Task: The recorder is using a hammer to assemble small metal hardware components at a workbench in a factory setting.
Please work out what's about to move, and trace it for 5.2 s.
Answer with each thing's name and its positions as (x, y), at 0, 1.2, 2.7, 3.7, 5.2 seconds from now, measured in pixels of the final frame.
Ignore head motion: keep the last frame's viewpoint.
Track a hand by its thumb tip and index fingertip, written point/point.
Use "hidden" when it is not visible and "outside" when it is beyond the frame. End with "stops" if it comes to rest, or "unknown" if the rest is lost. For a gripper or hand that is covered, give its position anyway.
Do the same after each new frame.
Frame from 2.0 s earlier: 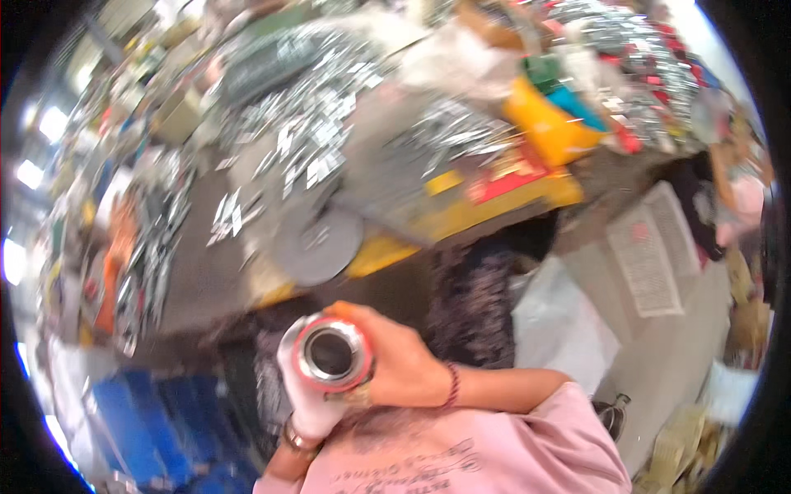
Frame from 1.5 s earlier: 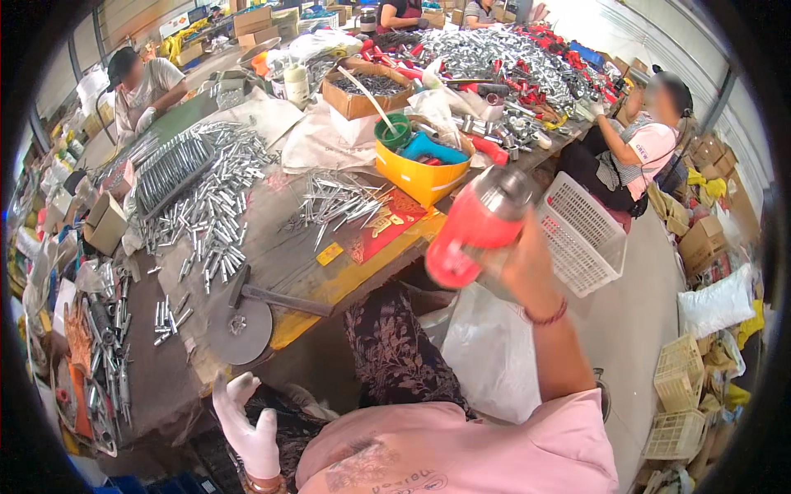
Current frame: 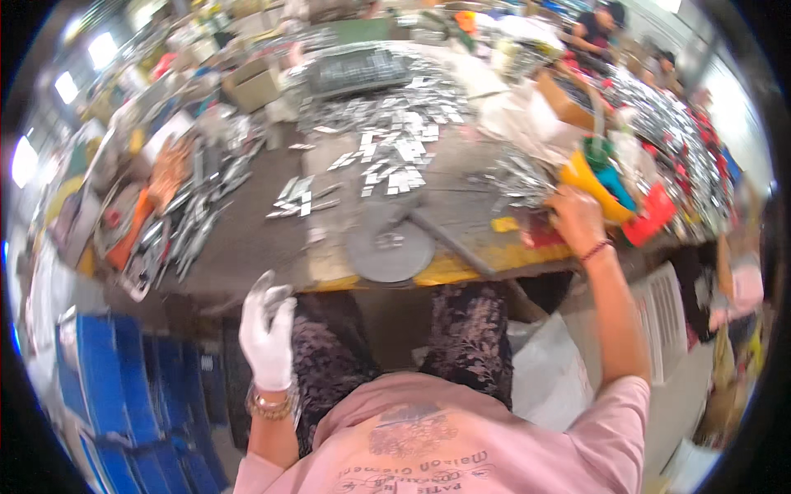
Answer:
left hand: (287, 304)/(270, 275) (371, 266)/(367, 261) (369, 272)/(371, 258) (375, 274)/(373, 260) (373, 267)/(372, 256)
right hand: (555, 215)/(551, 207) (424, 266)/(414, 256) (487, 193)/(484, 181) (405, 266)/(393, 252) (447, 250)/(435, 214)

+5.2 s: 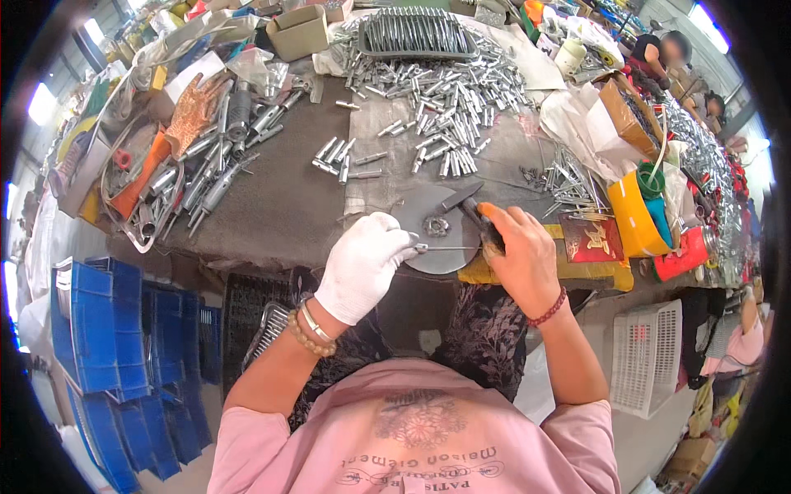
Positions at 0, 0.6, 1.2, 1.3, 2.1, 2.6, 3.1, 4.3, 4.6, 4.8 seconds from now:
dark hammer: (484, 224) (462, 261) (475, 233) (475, 227) stops
silver metal sleeve: (417, 248) (417, 253) (415, 253) (413, 256) (415, 264) (291, 289) hidden hidden hidden hidden
thin metal rod: (452, 248) (450, 253) (448, 257) (449, 259) (423, 299) (319, 326) hidden hidden hidden hidden
silver metal sleeve: hidden hidden hidden hidden hidden hidden hidden hidden (365, 177) (394, 225)
left hand: (410, 254)/(411, 242) (406, 262)/(412, 248) (414, 260)/(412, 249) (411, 264)/(409, 254) (399, 282)/(385, 248) (299, 305)/(280, 285) (268, 367)/(256, 362) (354, 185)/(352, 172) (366, 188)/(362, 180) (387, 234)/(390, 225)
right hand: (490, 248)/(485, 209) (486, 289)/(466, 254) (487, 252)/(471, 218) (483, 253)/(468, 227) (444, 337)/(426, 309) (470, 288)/(461, 262) (486, 267)/(473, 250) (396, 441)/(380, 431) (573, 245)/(570, 231) (594, 231)/(593, 214)

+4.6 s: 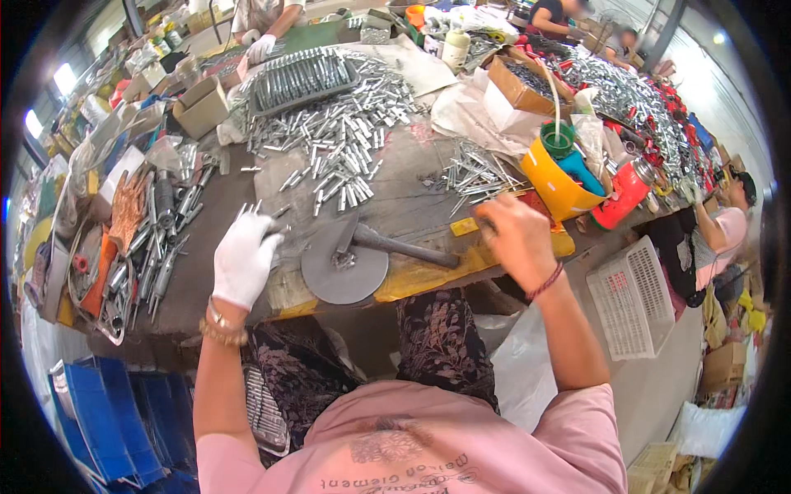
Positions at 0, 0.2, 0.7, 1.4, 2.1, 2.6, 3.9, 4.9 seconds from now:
silver metal sleeve: (274, 230) (306, 265) (328, 276) (337, 285) (334, 288) (331, 291) (337, 287) (337, 282)
left hand: (278, 239)/(273, 233) (301, 276)/(302, 267) (326, 289)/(325, 272) (331, 294)/(328, 282) (325, 297)/(323, 284) (325, 300)/(323, 287) (331, 300)/(327, 287) (329, 293)/(324, 281)
right hand: (490, 227)/(481, 216) (514, 206)/(507, 190) (490, 220)/(474, 204) (427, 256)/(398, 246) (372, 284)/(359, 279) (377, 271)/(364, 265) (360, 286)/(348, 274) (362, 272)/(345, 264)

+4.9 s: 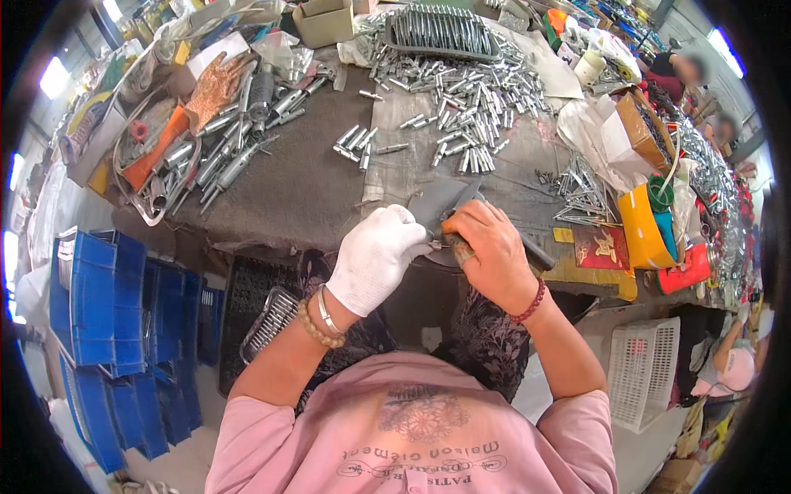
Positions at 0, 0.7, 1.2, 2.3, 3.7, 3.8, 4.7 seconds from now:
dark hammer: (480, 203) (480, 203) (497, 225) (497, 235) (499, 223) stops
thin metal rod: (446, 245) (444, 253) (467, 254) (466, 246) (459, 252) (458, 254) (469, 257)
right hand: (463, 244)/(450, 229) (459, 253)/(447, 241) (509, 242)/(503, 205) (509, 262)/(496, 225) (487, 260)/(479, 251) (491, 262)/(483, 253) (520, 250)/(509, 217)

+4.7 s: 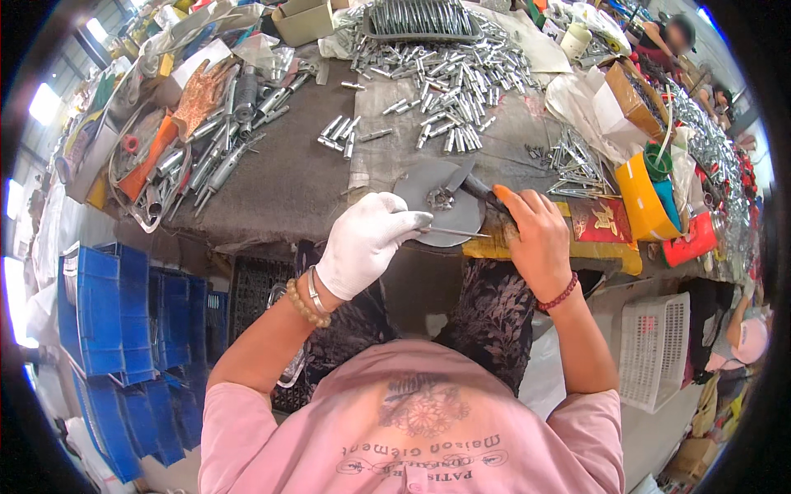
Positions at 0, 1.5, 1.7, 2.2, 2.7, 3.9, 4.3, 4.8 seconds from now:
dark hammer: (491, 198) (464, 226) (499, 218) (495, 203) (486, 199) stops
silver metal sleeve: (423, 228) (420, 226) (422, 226) (425, 226) (423, 232) (251, 319) hidden hidden
left hand: (408, 233)/(423, 218) (411, 235)/(411, 224) (411, 235)/(409, 223) (415, 237)/(410, 224) (411, 240)/(411, 224) (258, 325)/(250, 318) (270, 350)/(265, 345) (222, 304)/(224, 311)
right hand: (515, 223)/(500, 189) (495, 252)/(473, 226) (508, 245)/(494, 216) (507, 222)/(495, 183) (482, 244)/(474, 228) (434, 306)/(417, 278) (431, 304)/(414, 287) (431, 308)/(414, 293)

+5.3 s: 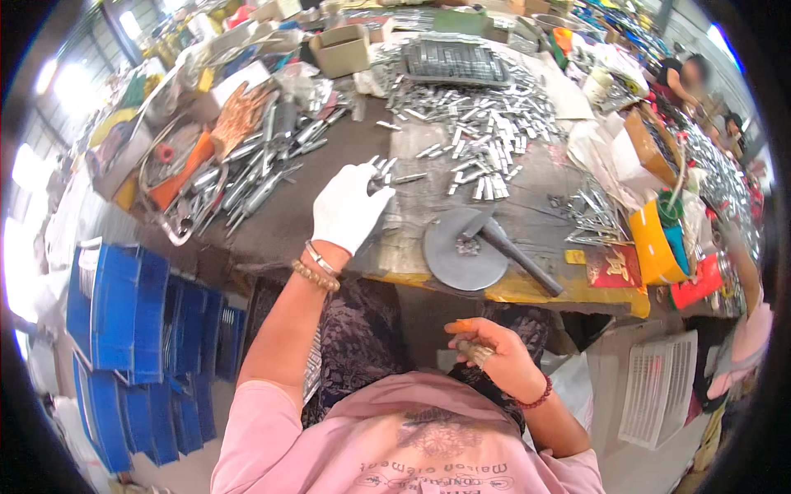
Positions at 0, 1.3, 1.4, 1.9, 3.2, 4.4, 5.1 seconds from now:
silver metal sleeve: (374, 183) (438, 262) (443, 262) stops
left hand: (386, 194)/(373, 176) (433, 272)/(434, 254) (433, 272)/(434, 254) (433, 267)/(431, 255) (432, 275)/(432, 263) stops
right hand: (461, 348)/(448, 328) (502, 278)/(493, 268) (489, 279)/(479, 270) (486, 277)/(476, 264) (555, 209)/(547, 201) (474, 267)/(466, 246) (475, 275)/(465, 259)

